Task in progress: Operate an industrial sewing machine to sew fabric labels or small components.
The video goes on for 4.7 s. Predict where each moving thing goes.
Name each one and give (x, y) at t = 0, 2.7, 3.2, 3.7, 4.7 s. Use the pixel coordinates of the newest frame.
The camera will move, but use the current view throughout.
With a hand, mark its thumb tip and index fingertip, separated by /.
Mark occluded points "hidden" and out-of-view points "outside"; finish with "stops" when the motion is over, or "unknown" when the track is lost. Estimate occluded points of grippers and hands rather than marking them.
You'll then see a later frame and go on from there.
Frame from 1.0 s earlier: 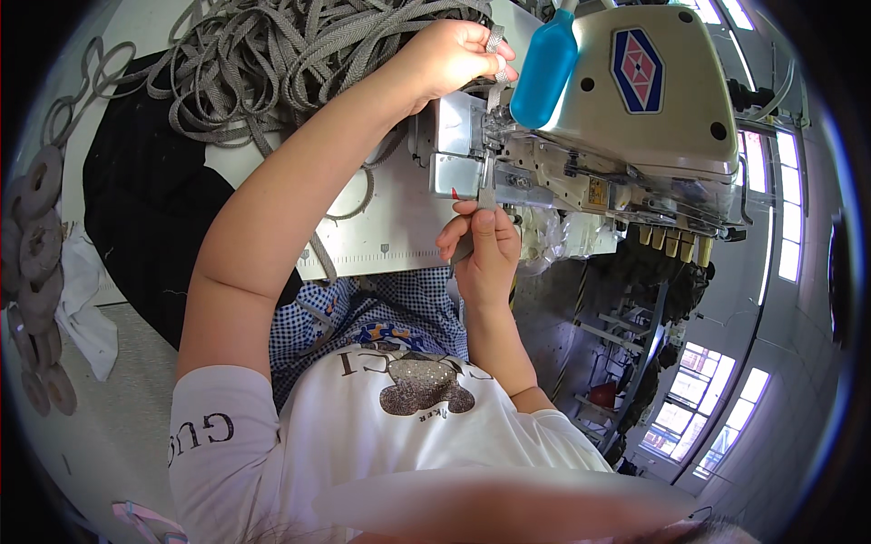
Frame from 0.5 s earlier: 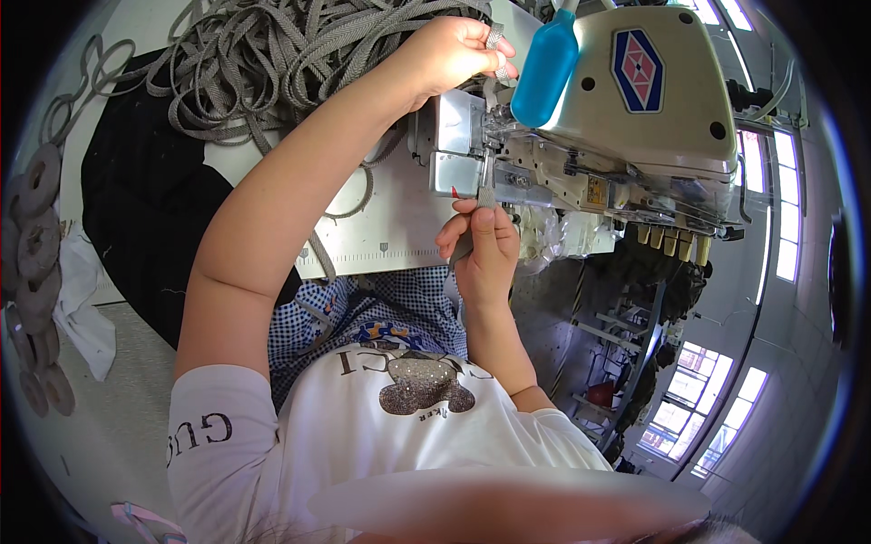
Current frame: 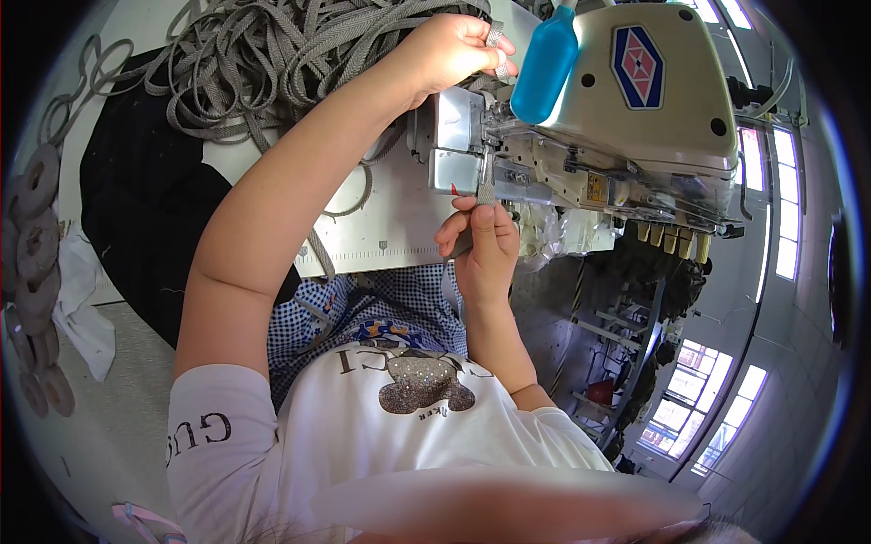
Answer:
left hand: (500, 57)/(508, 53) (483, 71)/(492, 69) (480, 60)/(488, 54) (475, 63)/(502, 61) (488, 101)/(484, 98)

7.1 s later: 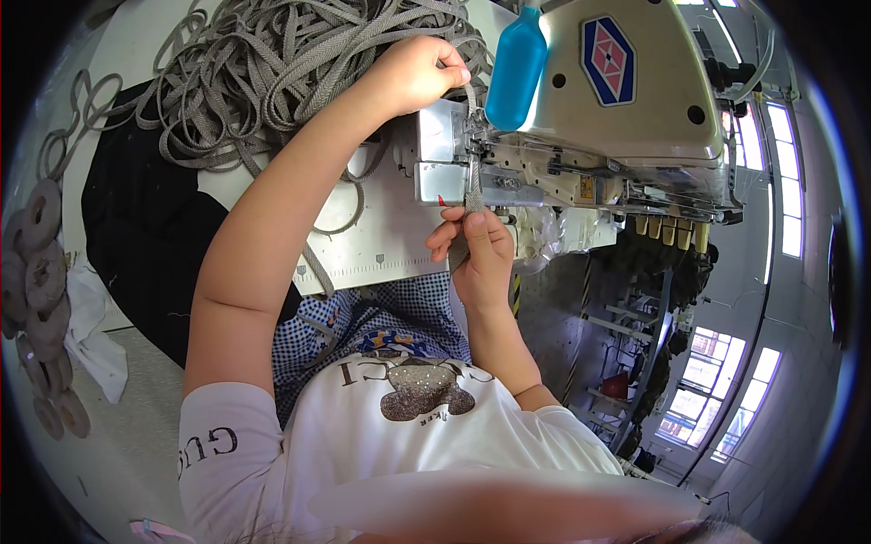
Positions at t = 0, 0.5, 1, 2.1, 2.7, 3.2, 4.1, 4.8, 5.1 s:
long grey fabric strip: (474, 188) (474, 187) (473, 188) (473, 187) (471, 187) (461, 191) (440, 180) (455, 189) (441, 196)
left hand: (467, 77)/(459, 77) (475, 85)/(462, 87) (475, 92)/(468, 91) (460, 71)/(451, 73) (470, 74)/(464, 74) (456, 67)/(451, 73) (359, 121)/(351, 132) (364, 189)/(356, 198) (436, 256)/(428, 252)

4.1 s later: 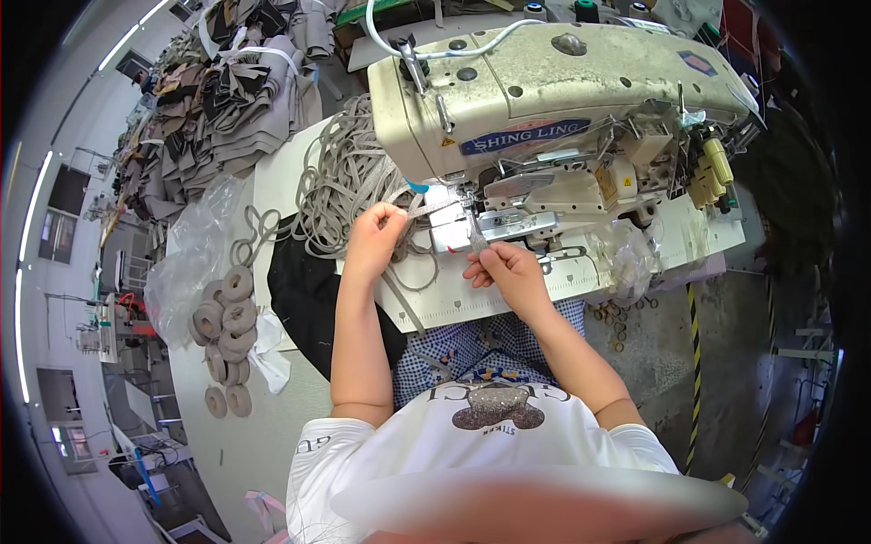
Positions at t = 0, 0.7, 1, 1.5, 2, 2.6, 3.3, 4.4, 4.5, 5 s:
long grey fabric strip: (476, 235) (479, 238) (479, 247) (477, 237) (479, 233) (484, 249) (460, 296) (466, 259) (474, 253) (469, 227)
left hand: (404, 214)/(404, 222) (395, 254)/(395, 260) (482, 292)/(476, 291) (481, 300)/(474, 298) (488, 309)/(480, 307) (467, 305)/(468, 300) (442, 285)/(439, 257) (429, 229)/(429, 213) (430, 222)/(434, 208) (440, 189)/(435, 185)
right hand: (485, 252)/(472, 260) (490, 259)/(484, 267) (496, 272)/(494, 278) (484, 263)/(493, 260) (481, 262)/(488, 270) (492, 285)/(498, 289) (475, 299)/(468, 291) (495, 287)/(478, 275) (501, 277)/(483, 268) (492, 237)/(480, 229)

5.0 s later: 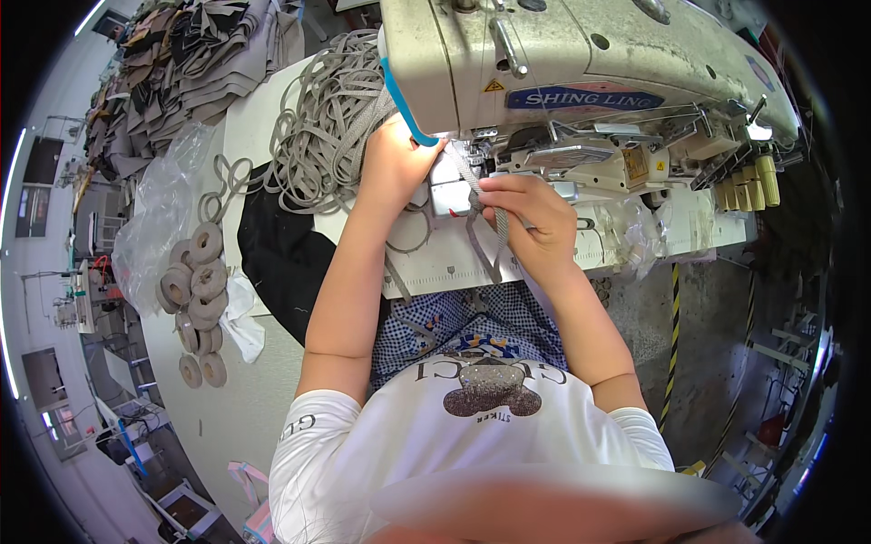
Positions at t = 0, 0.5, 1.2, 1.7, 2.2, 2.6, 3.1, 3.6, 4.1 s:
left hand: (443, 142)/(435, 135) (452, 142)/(441, 124) (458, 137)/(448, 118) (456, 134)/(449, 114) (461, 134)/(449, 108) (465, 132)/(451, 106) (465, 131)/(449, 106) (465, 128)/(452, 101) (446, 144)/(434, 125)
right hand: (504, 205)/(491, 195) (520, 199)/(508, 190) (525, 196)/(514, 187) (490, 213)/(479, 204) (495, 211)/(485, 202) (502, 206)/(484, 201) (490, 210)/(485, 201) stops

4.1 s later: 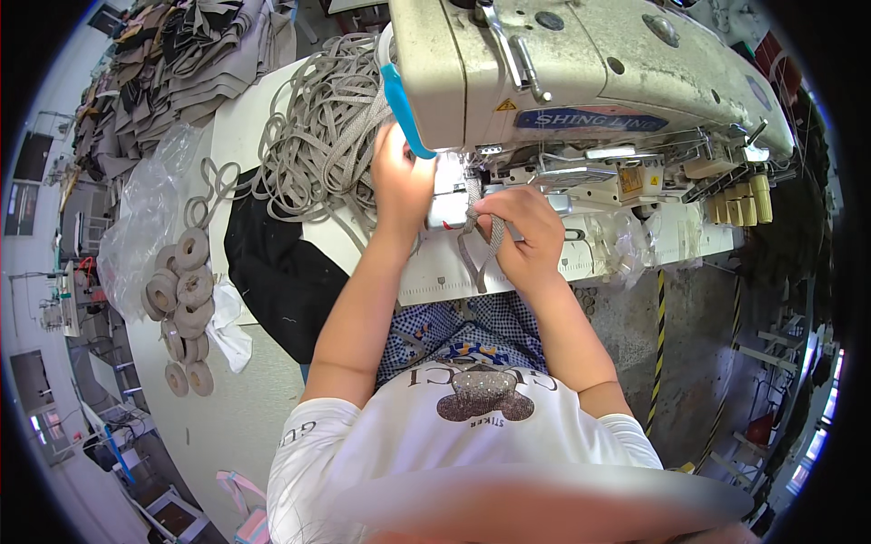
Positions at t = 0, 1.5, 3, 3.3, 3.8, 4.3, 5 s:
long grey fabric strip: (474, 193) (473, 191) (471, 191) (473, 190) (472, 190) (473, 189) (473, 224)
left hand: (444, 154)/(432, 134) (474, 233)/(472, 234) (474, 232)/(473, 231) (473, 232)/(473, 232) (472, 232)/(473, 232) (472, 232)/(472, 231) (426, 209)/(430, 200)

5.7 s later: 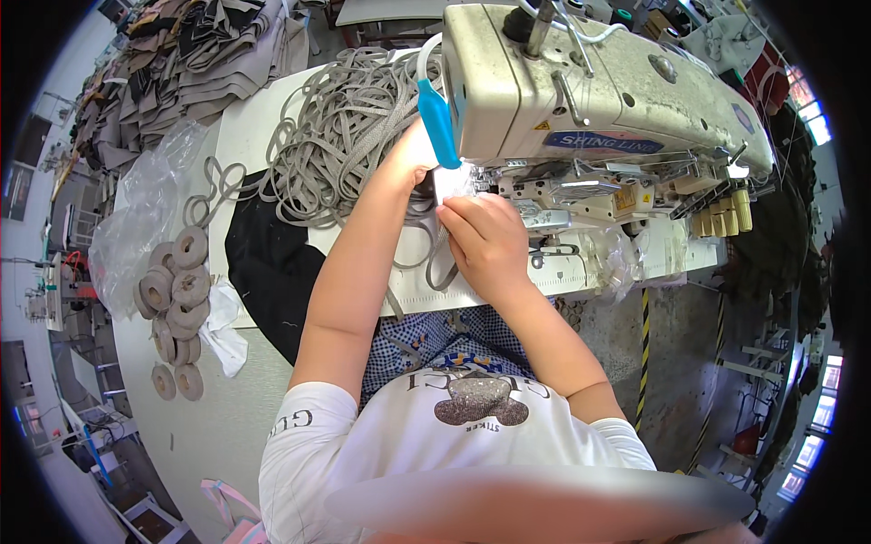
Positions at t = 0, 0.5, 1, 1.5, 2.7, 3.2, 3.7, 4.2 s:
long grey fabric strip: (441, 234) (421, 205) (418, 218) (422, 228) (486, 236) (484, 230) (485, 237) (482, 237)
left hand: (469, 120)/(478, 114) (393, 131)/(403, 135) (381, 137)/(390, 133) (387, 151)/(389, 134) (410, 186)/(400, 181) (420, 175)/(418, 176) (460, 146)/(456, 123) (471, 153)/(467, 138)
right hand: (456, 229)/(448, 210) (447, 266)/(435, 251) (455, 303)/(444, 294) (461, 312)/(451, 302) (515, 267)/(516, 250) (494, 248)/(481, 253) (495, 274)/(488, 284) (486, 274)/(481, 278)

